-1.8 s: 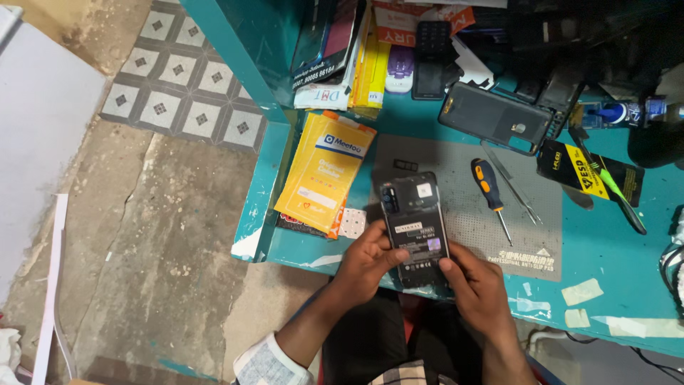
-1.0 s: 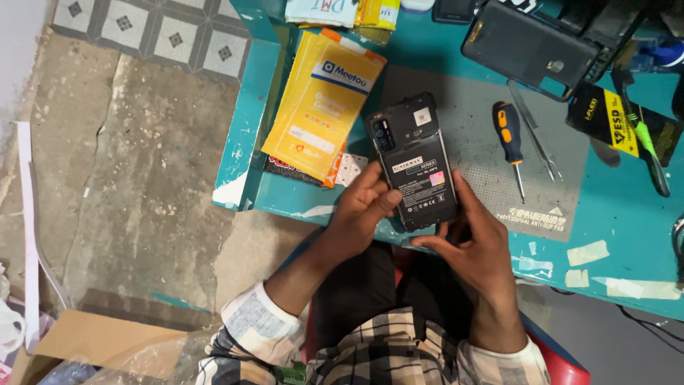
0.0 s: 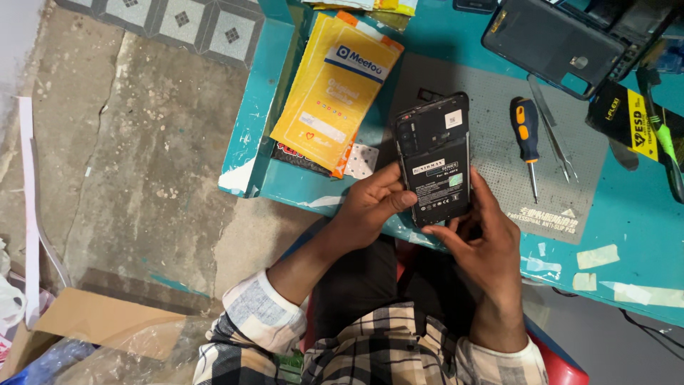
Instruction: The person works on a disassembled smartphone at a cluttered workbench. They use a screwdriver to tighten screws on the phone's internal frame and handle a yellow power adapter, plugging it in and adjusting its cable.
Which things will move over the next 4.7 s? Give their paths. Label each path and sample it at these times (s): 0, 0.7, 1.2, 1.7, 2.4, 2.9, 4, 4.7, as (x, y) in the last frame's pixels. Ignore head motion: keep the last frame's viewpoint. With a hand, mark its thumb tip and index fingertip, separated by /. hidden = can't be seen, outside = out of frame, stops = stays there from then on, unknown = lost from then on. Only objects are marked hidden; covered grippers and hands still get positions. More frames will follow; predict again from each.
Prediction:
smartphone with exposed battery: (435, 160) (433, 159) (425, 152) (426, 155) (428, 160) (426, 157) (445, 161) (433, 188)
left hand: (412, 195)/(428, 164) (411, 192)/(427, 159) (406, 184)/(418, 147) (403, 177)/(417, 144) (406, 180)/(420, 149) (405, 182)/(417, 148) (420, 225)/(432, 170) (427, 187)/(436, 160)
right hand: (427, 229)/(475, 167) (426, 232)/(473, 168) (428, 230)/(474, 169) (448, 222)/(470, 200) (458, 216)/(475, 202) (458, 218)/(477, 211) (432, 227)/(462, 182) (477, 243)/(449, 200)

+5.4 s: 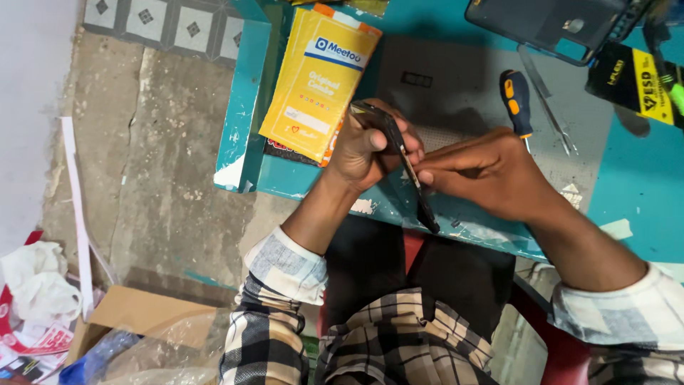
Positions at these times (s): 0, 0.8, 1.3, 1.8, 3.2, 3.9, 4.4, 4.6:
left hand: (377, 142)/(397, 124) (388, 153)/(395, 131) (397, 160)/(399, 135) (403, 174)/(406, 144) (378, 155)/(389, 130) (375, 147)/(386, 126) stops
right hand: (427, 179)/(420, 167) (429, 186)/(422, 174) (433, 194)/(429, 181) (437, 200)/(433, 188) (423, 191)/(411, 183) (424, 190)/(411, 180) (421, 191)/(413, 186) (419, 191)/(413, 188)

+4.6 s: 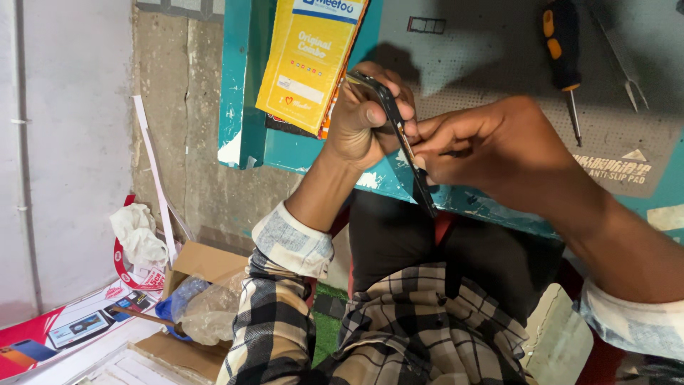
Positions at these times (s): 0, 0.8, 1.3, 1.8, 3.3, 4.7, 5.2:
smartphone with exposed battery: (401, 137) (401, 136) (410, 106) (443, 60) (460, 68) (445, 110) (455, 112)
left hand: (376, 116)/(389, 88) (388, 106)/(394, 83) (379, 65)/(415, 44) (451, 81)/(443, 20) (417, 80)/(451, 64) (440, 138)/(413, 70) (440, 138)/(413, 70)
right hand: (425, 164)/(418, 160) (434, 162)/(429, 156) (452, 122)/(448, 106) (496, 64)/(486, 63) (538, 52)/(450, 53) (457, 158)/(508, 50) (467, 178)/(527, 76)

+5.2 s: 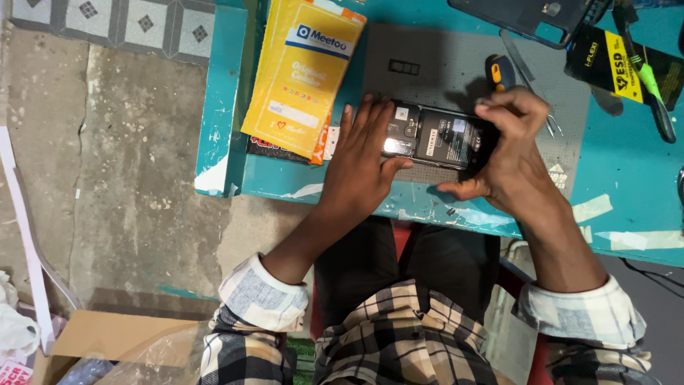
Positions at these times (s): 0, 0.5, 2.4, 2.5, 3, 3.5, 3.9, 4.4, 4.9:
blue and orange screwdriver: (502, 81) (502, 90) hidden (582, 92) (582, 97) (614, 89) (599, 98) (569, 117) (569, 117)
stack of yellow Meetoo packets: (305, 77) (305, 77) (318, 69) (316, 72) (307, 66) stops
black and yellow ESD card: (622, 66) (622, 66) (622, 66) (622, 66) (622, 66) (622, 66) (622, 66) outside outside
green-handled brush: (648, 79) (648, 79) (648, 79) (648, 79) (648, 79) (648, 79) (648, 79) (628, 47) (636, 24)
left hand: (411, 162)/(387, 104) (411, 162)/(388, 104) (338, 125)/(344, 99) (340, 127)/(349, 103) (353, 128)/(320, 82) (378, 142)/(373, 98) (402, 164)/(382, 102) stops
right hand: (436, 195)/(487, 109) (488, 122)/(515, 99) unknown

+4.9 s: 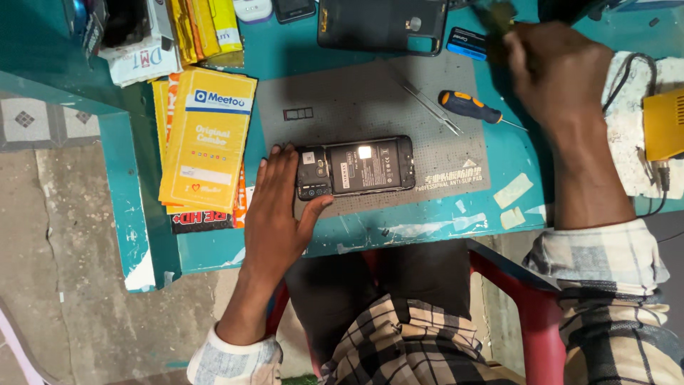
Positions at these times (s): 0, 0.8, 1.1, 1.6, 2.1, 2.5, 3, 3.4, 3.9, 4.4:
black and yellow ESD card: (498, 24) outside outside outside stops
green-handled brush: (498, 13) hidden hidden hidden hidden hidden hidden (522, 24) stops
right hand: (515, 45)/(518, 38) (468, 64)/(483, 36) (465, 68)/(485, 36) (465, 74)/(482, 42) (463, 79)/(476, 47) (466, 78)/(476, 49) (493, 63)/(487, 47) (515, 65)/(520, 76) (511, 67)/(519, 79) (506, 71)/(513, 82)

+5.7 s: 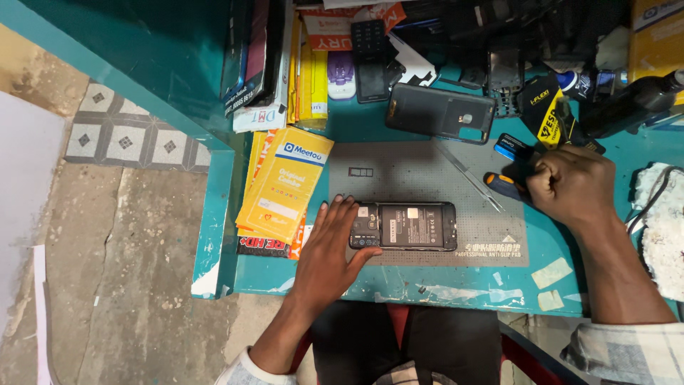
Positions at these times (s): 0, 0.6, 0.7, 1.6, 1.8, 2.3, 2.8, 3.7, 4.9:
metal tweezers: (470, 178) (470, 178) (470, 178) (470, 178) (470, 178) (465, 162) (484, 159) (490, 166) (498, 178)
left hand: (379, 252)/(353, 205) (380, 252)/(354, 206) (380, 253)/(354, 207) (382, 259)/(366, 223) (384, 260)/(368, 223) stops
right hand: (542, 166)/(542, 171) (539, 168)/(541, 175) (538, 167)/(541, 175) (531, 171)/(539, 178) (513, 172)/(528, 181) (484, 180)/(494, 173) (513, 182)/(521, 174) (503, 185)/(515, 177) (459, 261)/(467, 260)

